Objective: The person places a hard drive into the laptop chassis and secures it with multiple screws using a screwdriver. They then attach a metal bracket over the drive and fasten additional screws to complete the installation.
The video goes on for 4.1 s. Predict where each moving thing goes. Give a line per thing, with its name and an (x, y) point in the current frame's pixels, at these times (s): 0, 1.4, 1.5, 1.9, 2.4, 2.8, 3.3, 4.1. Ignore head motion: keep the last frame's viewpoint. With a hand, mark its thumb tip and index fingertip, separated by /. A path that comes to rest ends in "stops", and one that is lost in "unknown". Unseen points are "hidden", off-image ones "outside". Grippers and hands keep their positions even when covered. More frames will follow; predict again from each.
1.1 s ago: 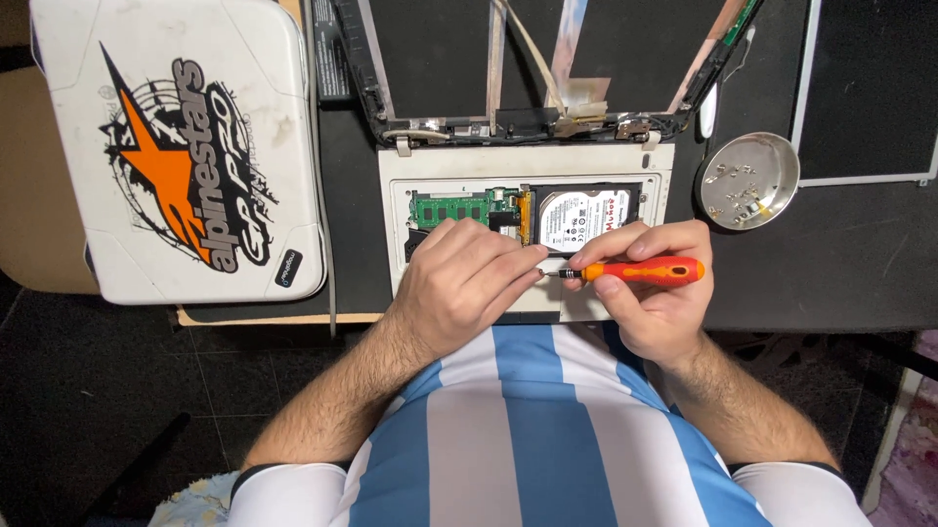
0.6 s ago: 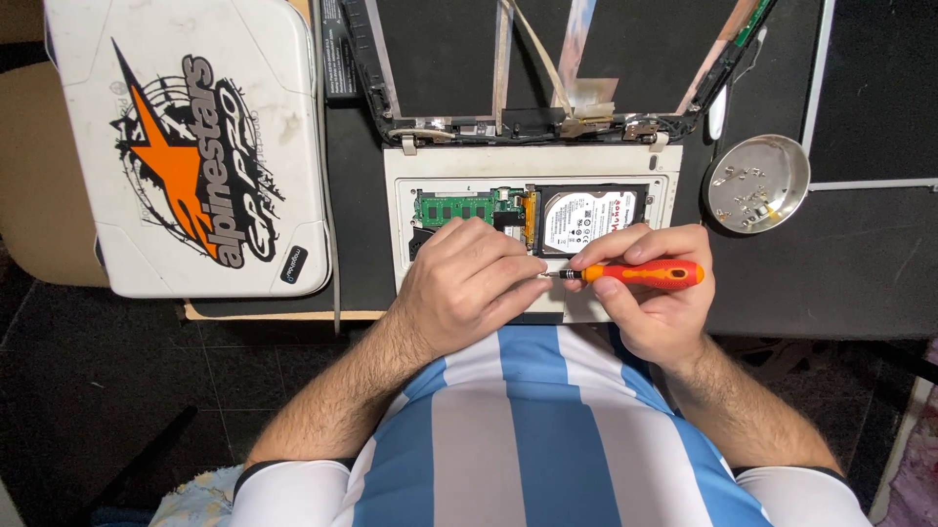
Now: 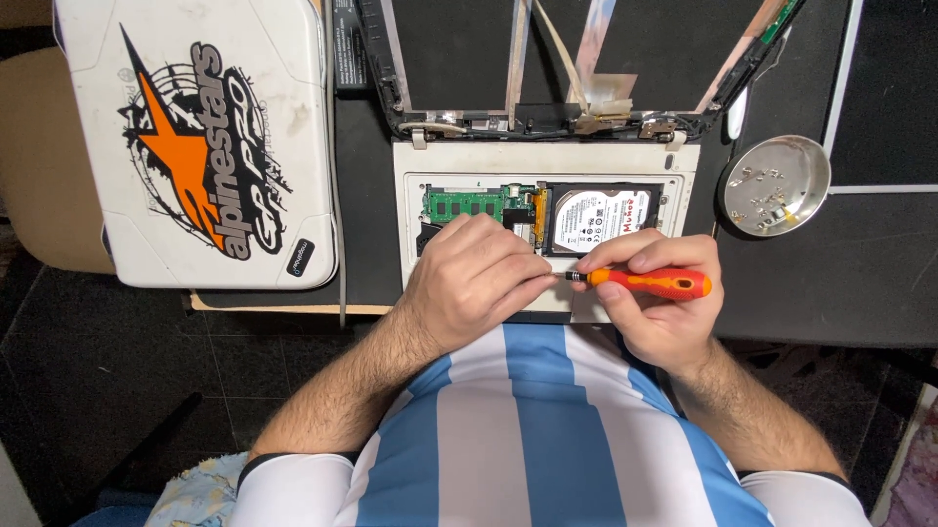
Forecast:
orange and red screwdriver: (642, 281) (573, 281) (572, 282) (568, 284) (560, 277) hidden hidden hidden
small silver screw: (555, 274) (528, 262) (529, 262) (526, 263) (532, 264) hidden hidden hidden
left hand: (556, 272)/(550, 268) (514, 278)/(508, 270) (515, 277)/(507, 270) (526, 274)/(502, 275) (522, 275)/(501, 275) (517, 274)/(486, 289) (515, 279)/(516, 263) (518, 283)/(510, 266)
right hand: (603, 282)/(644, 265) (558, 280)/(592, 280) (551, 281)/(584, 277) (559, 298)/(564, 280) (595, 276)/(618, 301) (568, 279)/(569, 296) (558, 269)/(596, 297) (548, 270)/(593, 294)

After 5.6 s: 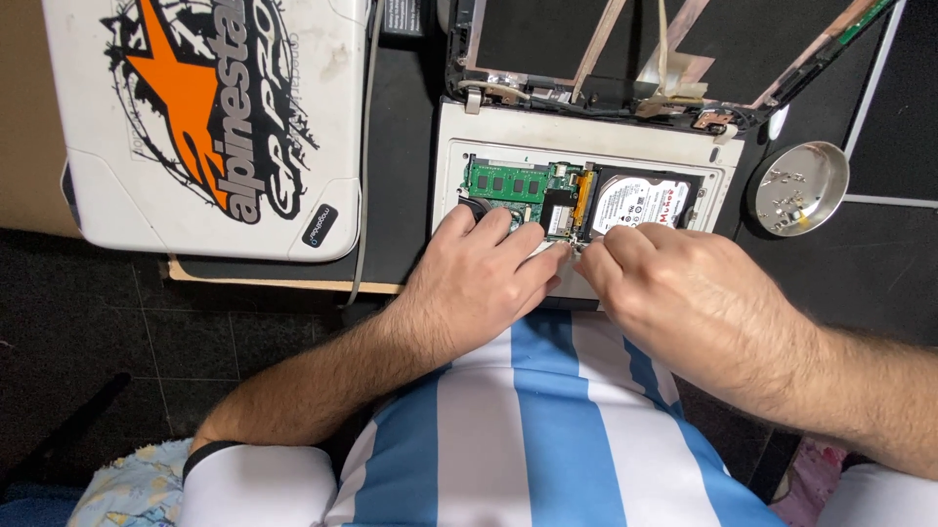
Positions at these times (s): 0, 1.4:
right hand: (633, 269)/(623, 282) (716, 279)/(724, 275)

